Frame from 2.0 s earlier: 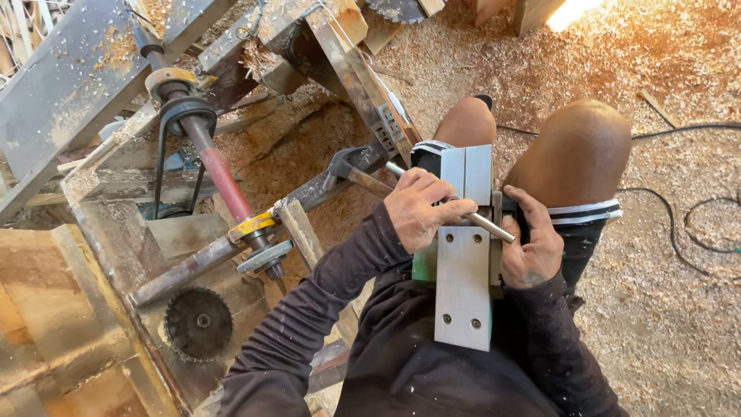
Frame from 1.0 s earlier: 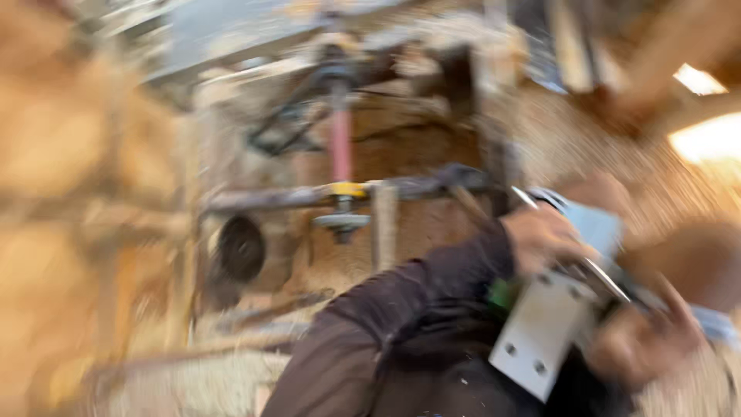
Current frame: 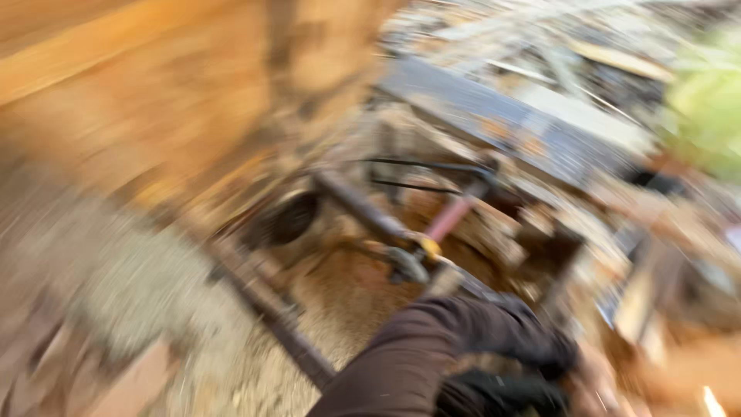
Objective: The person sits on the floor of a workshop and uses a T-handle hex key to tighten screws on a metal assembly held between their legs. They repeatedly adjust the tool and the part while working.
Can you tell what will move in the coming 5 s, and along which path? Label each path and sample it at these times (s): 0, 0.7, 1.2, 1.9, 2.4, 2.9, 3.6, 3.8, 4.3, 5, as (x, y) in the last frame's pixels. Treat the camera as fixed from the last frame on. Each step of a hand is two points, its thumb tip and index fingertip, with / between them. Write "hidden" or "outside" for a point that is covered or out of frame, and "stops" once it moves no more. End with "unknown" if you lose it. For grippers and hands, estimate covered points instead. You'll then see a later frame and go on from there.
left hand: (583, 392)/(595, 395) outside/(523, 409) outside outside outside outside outside outside outside outside

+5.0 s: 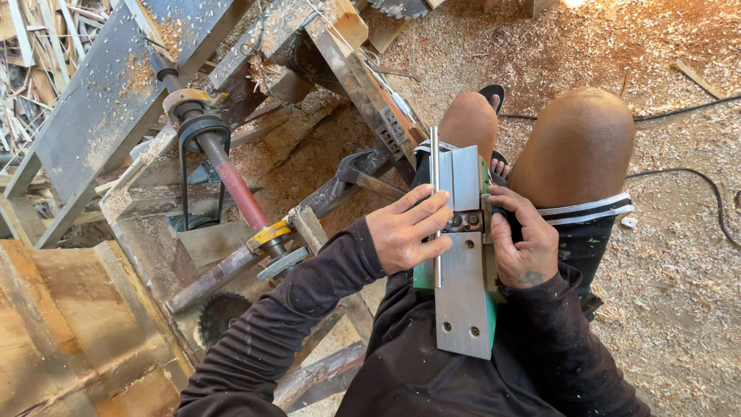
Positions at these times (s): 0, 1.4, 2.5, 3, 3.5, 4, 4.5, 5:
steel T-handle socket wrench: (437, 211) (436, 215) (430, 206) (442, 210) (409, 221) (510, 214) (522, 251) (515, 267)
green electric planer with metal sole: (462, 249) (462, 248) (462, 249) (463, 250) (467, 239) (455, 234) (462, 243) (464, 254)
left hand: (434, 247)/(436, 237) (456, 213)/(454, 189) (455, 236)/(462, 199) (453, 220)/(444, 189) (423, 231)/(408, 206) (499, 251)/(500, 213) (442, 217)/(456, 209) (443, 230)/(450, 221)
right hand: (496, 217)/(493, 199) (498, 215)/(492, 199) (500, 216)/(494, 202) (503, 218)/(497, 203) (509, 203)/(499, 185) (505, 207)/(486, 186) (526, 227)/(487, 219) (521, 253)/(480, 241)

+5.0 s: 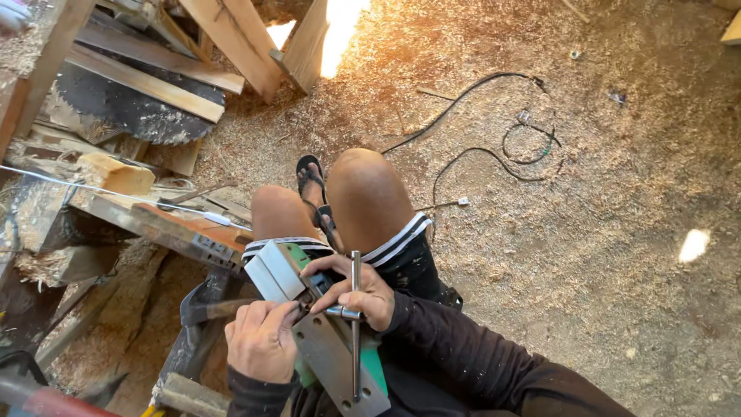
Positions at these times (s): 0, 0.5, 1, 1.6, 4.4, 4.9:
green electric planer with metal sole: (315, 328) (319, 328) (315, 327) (313, 326) (298, 289) (297, 294)
right hand: (347, 303)/(317, 311) (353, 303)/(320, 312) (354, 307)/(320, 312) (355, 306)/(320, 312) (344, 310)/(315, 316) (346, 311)/(302, 289)

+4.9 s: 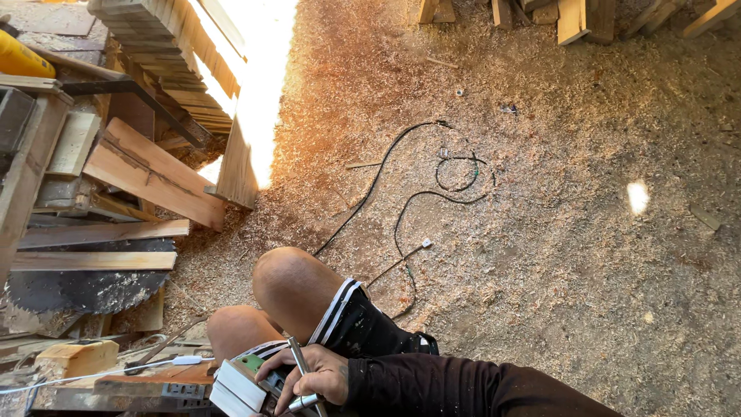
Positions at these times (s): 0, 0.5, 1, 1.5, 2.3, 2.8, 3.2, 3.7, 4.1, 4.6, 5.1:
steel T-handle socket wrench: (313, 398) (311, 395) (313, 396) (314, 397) (314, 397) (314, 398) (313, 398) (314, 398) (315, 391) (322, 362) (315, 323)
green electric planer with metal sole: (259, 396) (270, 405) (276, 412) (276, 415) (278, 416) outside outside outside outside (293, 401) (284, 373)
right hand: (310, 393)/(265, 389) (309, 392)/(284, 407) (310, 393)/(283, 409) (309, 391)/(283, 407) (310, 391)/(282, 407) (309, 392)/(281, 408) (310, 391)/(282, 409) (312, 393)/(283, 409) (311, 384)/(282, 394) (310, 349)/(290, 364) (302, 321)/(288, 346)

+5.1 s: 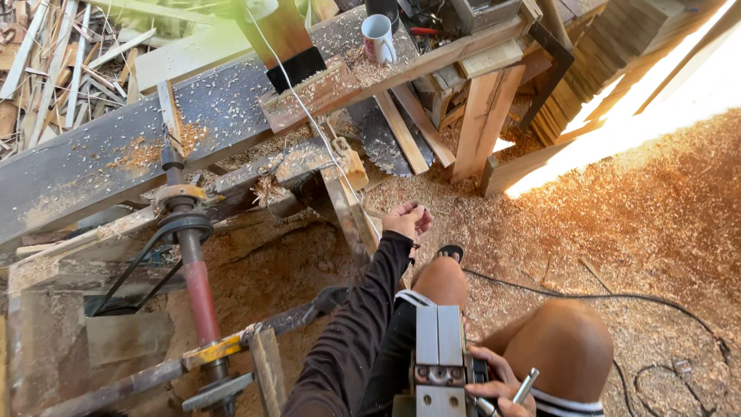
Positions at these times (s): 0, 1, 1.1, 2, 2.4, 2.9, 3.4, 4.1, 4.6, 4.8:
steel T-handle socket wrench: (509, 404) (516, 389) (509, 402) (388, 383) (402, 377) (405, 373) (403, 361) (405, 368) (404, 376) (404, 379)
green electric planer with metal sole: (442, 388) (443, 380) (441, 392) outside outside outside (430, 414) (431, 415) outside outside
left hand: (427, 193)/(426, 188) (426, 250)/(430, 254) (443, 324)/(445, 322) (401, 391)/(390, 370) (402, 386)/(415, 368) (400, 381)/(419, 364) (330, 344)/(318, 315) (409, 384)/(422, 378) (411, 388)/(423, 378) (408, 396)/(422, 391)
right hand: (504, 388)/(465, 377) (503, 374)/(465, 369) (505, 389)/(466, 378) (474, 386)/(473, 357) (471, 386)/(471, 360) (445, 391)/(456, 354) (445, 364)/(444, 359) (470, 379)/(471, 356) (473, 386)/(471, 365) (475, 391)/(470, 374)

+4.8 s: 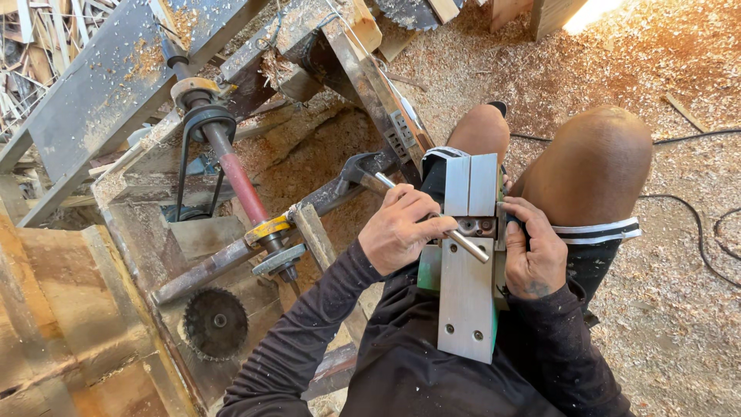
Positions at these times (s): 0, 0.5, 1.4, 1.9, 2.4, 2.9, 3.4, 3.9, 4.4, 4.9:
steel T-handle socket wrench: (434, 218) (437, 207) (425, 177) (420, 192) (429, 204) (438, 218) (441, 198) (432, 197) (410, 190) (462, 205)
green electric planer with metal sole: (468, 256) (467, 253) (474, 245) (467, 248) (451, 250) (464, 241) (463, 237) (465, 237) (468, 245) (469, 246)
left hand: (440, 234)/(453, 226) (444, 220)/(460, 209) (438, 183)/(418, 179) (421, 200)/(411, 194) (411, 225)/(408, 225) (444, 214)/(437, 184) (449, 185)/(434, 180) (451, 186)/(427, 187) (444, 194)/(419, 194) (468, 220)/(477, 205)
right hand: (514, 223)/(509, 206) (510, 215)/(508, 197) (415, 180)/(456, 182) (393, 190)/(431, 194) (379, 193)/(403, 195) (462, 210)/(464, 180) (490, 194)/(504, 163) (503, 192)/(507, 171) (507, 206)/(511, 179) (505, 207)/(510, 178)

